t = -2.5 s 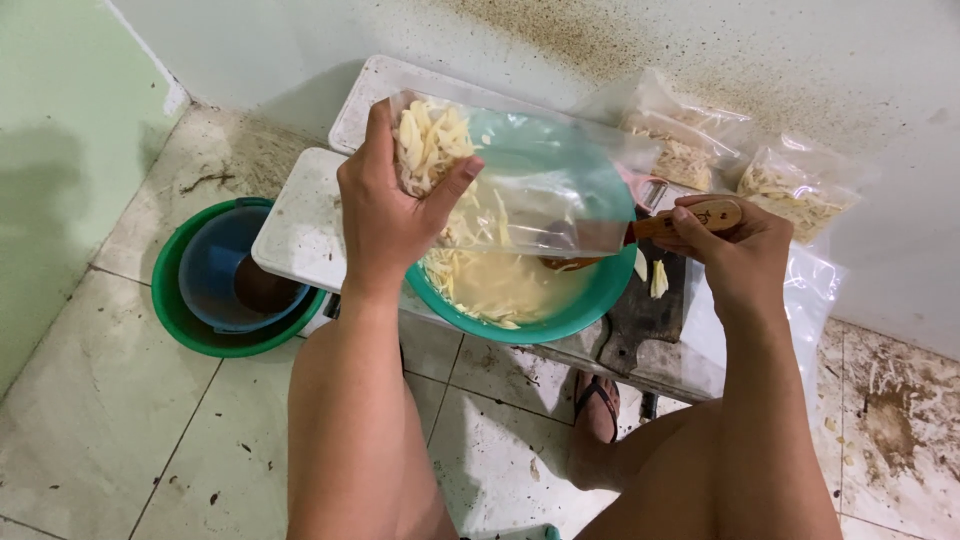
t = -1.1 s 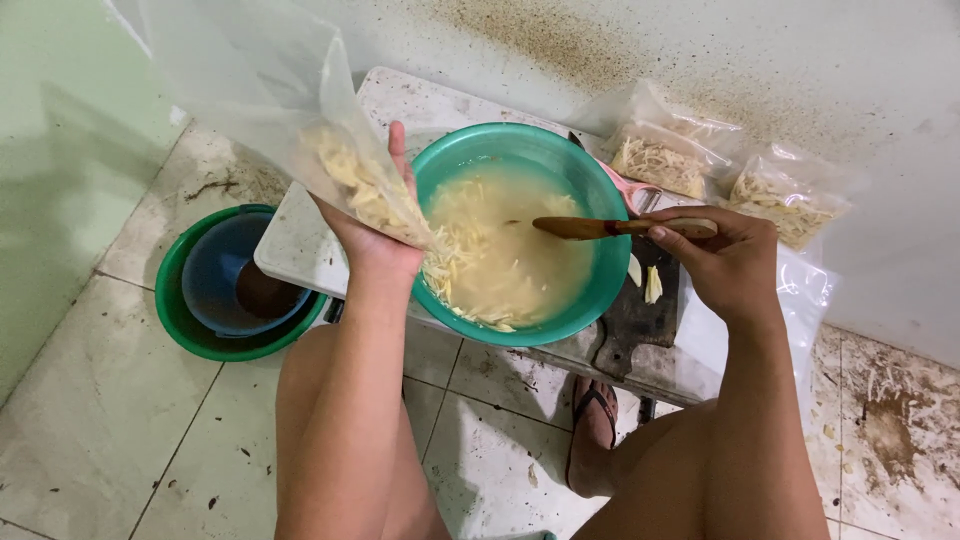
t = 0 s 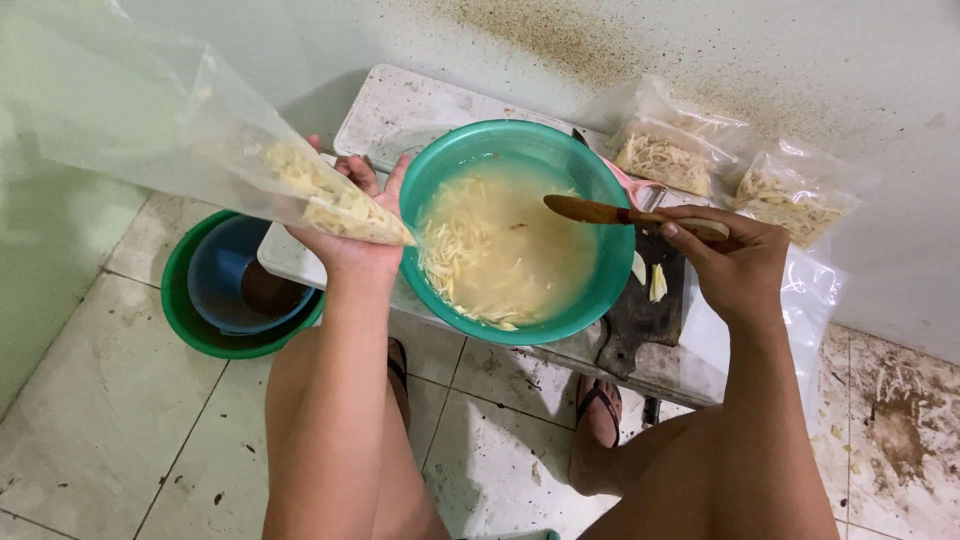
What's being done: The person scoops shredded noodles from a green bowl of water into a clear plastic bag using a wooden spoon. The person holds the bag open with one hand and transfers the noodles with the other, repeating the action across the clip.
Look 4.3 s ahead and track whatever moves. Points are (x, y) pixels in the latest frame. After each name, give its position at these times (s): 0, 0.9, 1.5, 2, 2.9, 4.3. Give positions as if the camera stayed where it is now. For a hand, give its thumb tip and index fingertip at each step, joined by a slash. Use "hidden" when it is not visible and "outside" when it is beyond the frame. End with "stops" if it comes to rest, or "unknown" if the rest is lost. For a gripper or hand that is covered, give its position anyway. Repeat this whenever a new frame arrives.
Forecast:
clear plastic bag with noodles: (233, 143) (252, 138) (251, 143) (452, 145) (515, 199) (392, 139)
wooden spoon: (630, 216) (641, 189) (620, 181) (714, 188) (644, 239) (650, 197)
left hand: (273, 177)/(309, 141) (311, 174)/(337, 146) (308, 173)/(337, 147) (377, 136)/(377, 117) (461, 169)/(439, 148) (308, 149)/(333, 127)
right hand: (664, 223)/(674, 206) (671, 211)/(679, 199) (644, 211)/(659, 195) (785, 188)/(789, 189) (716, 211)/(723, 195) (680, 188)/(708, 185)

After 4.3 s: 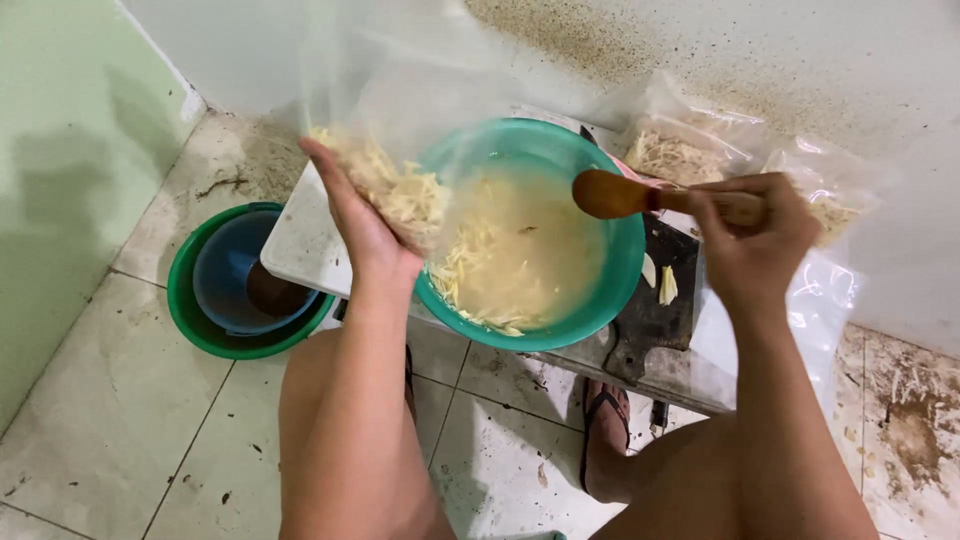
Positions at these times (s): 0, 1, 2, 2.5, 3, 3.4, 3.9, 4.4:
clear plastic bag with noodles: (393, 143) (310, 203) (308, 208) stops
wooden spoon: (660, 199) (581, 217) (631, 223) (593, 252) (604, 246) (572, 256) (604, 248) (586, 242)
left hand: (305, 156)/(333, 130) (316, 166)/(393, 125) (316, 171)/(391, 135) (316, 172)/(390, 137) (317, 172)/(390, 139) (320, 171)/(394, 138) (322, 173)/(392, 136) (328, 173)/(392, 140)
right hand: (692, 189)/(721, 187) (616, 217)/(604, 216) (671, 204)/(661, 217) (629, 234)/(619, 246) (644, 228)/(629, 236) (609, 243)/(599, 256) (647, 229)/(626, 238) (619, 220)/(609, 230)

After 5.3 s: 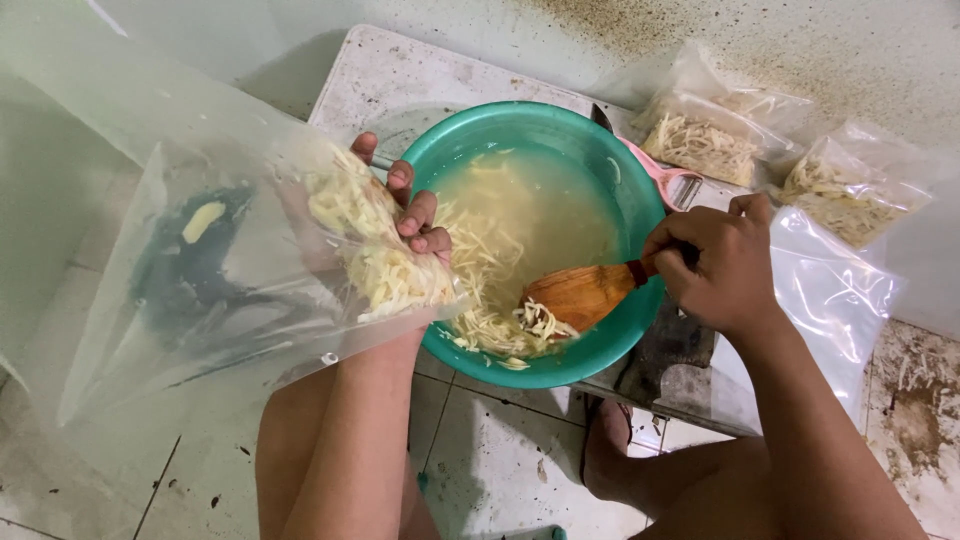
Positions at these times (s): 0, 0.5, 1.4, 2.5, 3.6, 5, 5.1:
clear plastic bag with noodles: (262, 245) (266, 243) (262, 243) (264, 244) (265, 226) (481, 197) (478, 194)
wooden spoon: (630, 274) (596, 278) (618, 277) (608, 298) (610, 297) (708, 199) (744, 199)
spoonful of shredded noodles: (543, 320) (520, 323) (524, 327) (525, 346) (527, 350) (601, 190) (621, 192)
left hand: (282, 185)/(365, 143) (283, 185)/(369, 144) (282, 187)/(364, 147) (293, 188)/(369, 145) (287, 189)/(361, 140) (302, 193)/(317, 166) (311, 204)/(321, 170)
right hand: (675, 255)/(650, 263) (641, 258)/(622, 263) (664, 259)/(637, 271) (658, 274)/(634, 286) (659, 274)/(635, 282) (797, 200)/(781, 193) (830, 205)/(823, 200)

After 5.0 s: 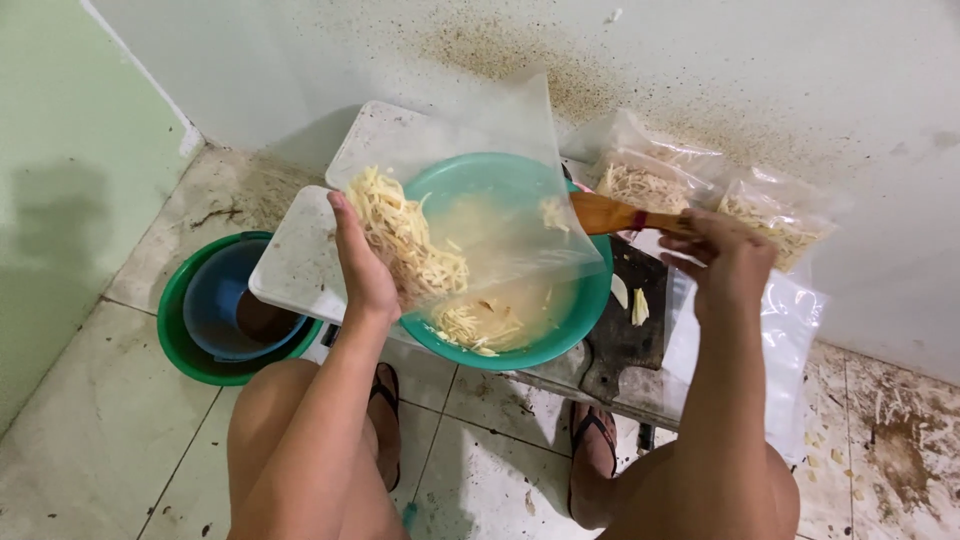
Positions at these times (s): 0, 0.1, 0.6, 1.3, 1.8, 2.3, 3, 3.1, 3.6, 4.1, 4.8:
clear plastic bag with noodles: (458, 210) (456, 208) (457, 222) (398, 192) (405, 196) (446, 227) (497, 261) (528, 272) (595, 320) (602, 322) (592, 307)
wooden spoon: (638, 219) (658, 214) (760, 207) (609, 266) (563, 285) (702, 236) (635, 229) (630, 234) (644, 272) (658, 295) (645, 293)
spoonful of shredded noodles: (557, 214) (569, 213) (621, 187) (525, 290) (492, 327) (589, 243) (500, 221) (495, 226) (517, 269) hidden hidden
left hand: (330, 195)/(337, 190) (335, 203)/(340, 194) (355, 202)/(355, 194) (295, 190)/(331, 180) (300, 185)/(340, 179) (343, 206)/(343, 195) (382, 222)/(403, 195) (412, 237)/(457, 217) (486, 272)/(518, 264) (488, 271)/(485, 273) (484, 265)/(502, 258)
right hand: (699, 216)/(690, 212) (718, 215)/(711, 211) (855, 221)/(838, 210) (668, 248)/(661, 244) (610, 255)/(606, 250) (780, 228)/(778, 221) (728, 225)/(737, 229) (717, 219)/(729, 229) (718, 261)/(734, 256) (718, 312)/(733, 296) (701, 310)/(706, 292)

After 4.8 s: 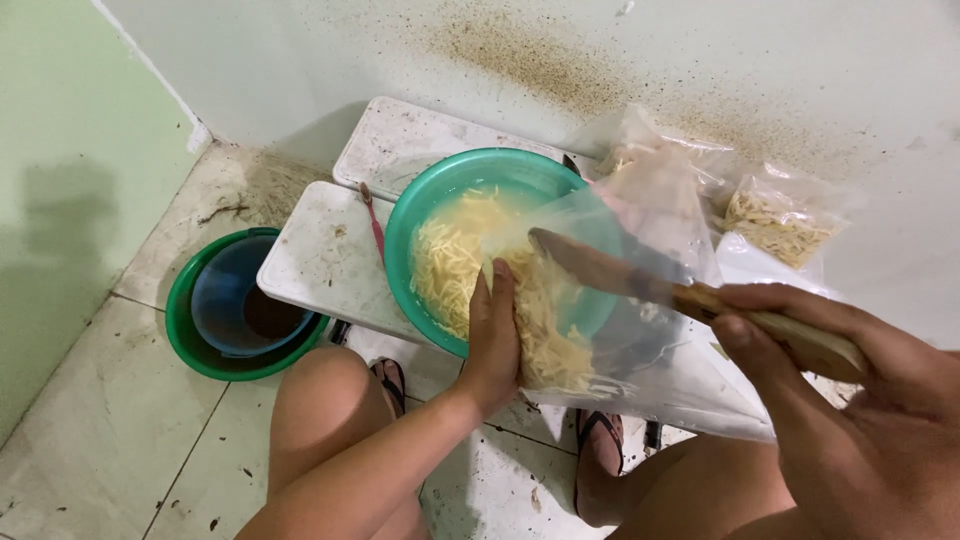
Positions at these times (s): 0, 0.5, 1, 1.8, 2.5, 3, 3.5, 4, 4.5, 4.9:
clear plastic bag with noodles: (607, 307) (595, 302) (576, 280) (593, 294) (522, 229) (369, 179) (310, 229) (337, 218) (327, 166) (414, 173)
wooden spoon: (667, 294) (660, 289) (712, 321) (672, 289) (693, 243) (702, 223) (614, 218) (594, 215) (607, 224) (600, 254)
left hand: (499, 264)/(515, 257) (493, 262)/(511, 257) (482, 262)/(464, 259) (485, 263)/(484, 248) (435, 221)/(432, 221) (330, 214)/(388, 185) (382, 186)/(447, 180) (395, 194)/(472, 185) (291, 192)/(330, 165) (343, 189)/(348, 184)
right hand: (726, 312)/(732, 293) (729, 313)/(731, 291) (795, 329)/(801, 319) (756, 296)/(768, 287) unknown

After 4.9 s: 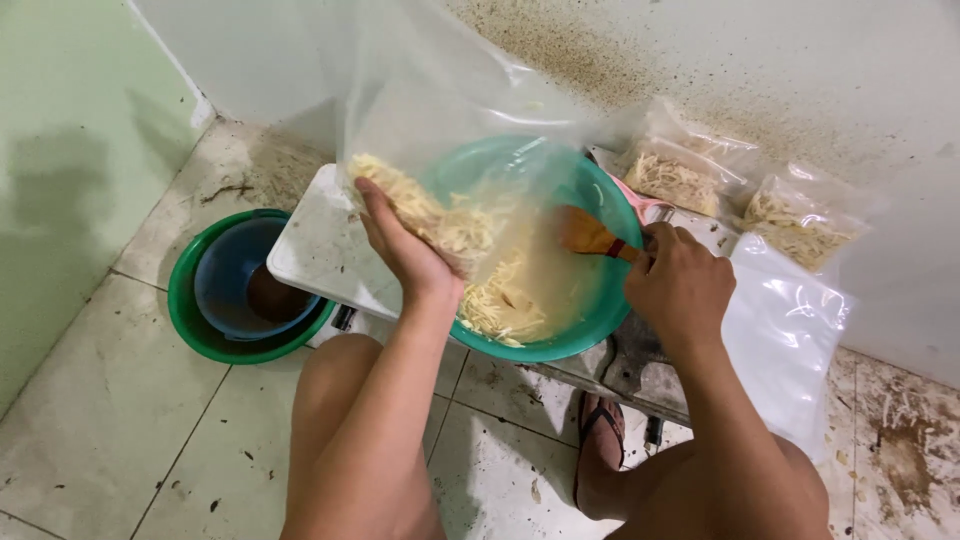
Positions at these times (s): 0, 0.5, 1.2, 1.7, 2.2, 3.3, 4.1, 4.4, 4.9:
clear plastic bag with noodles: (435, 158) (549, 198) (448, 168) (352, 148) (383, 168) (351, 164) stops
wooden spoon: (615, 247) (603, 246) (603, 246) (610, 230) (580, 209) (574, 264) (593, 267) stops
left hand: (363, 172)/(364, 166) (479, 176)/(437, 159) (387, 163)/(378, 153) (352, 168)/(353, 162) (358, 213)/(359, 205) (350, 237)/(357, 224) (355, 240)/(365, 226) stops
right hand: (647, 261)/(650, 235) (602, 276)/(608, 294) (670, 240)/(681, 240) (649, 261)/(658, 249) (623, 224)/(610, 210) (614, 245)/(602, 270) (643, 230)/(610, 261) (623, 227)/(614, 267) (685, 235)/(604, 273)

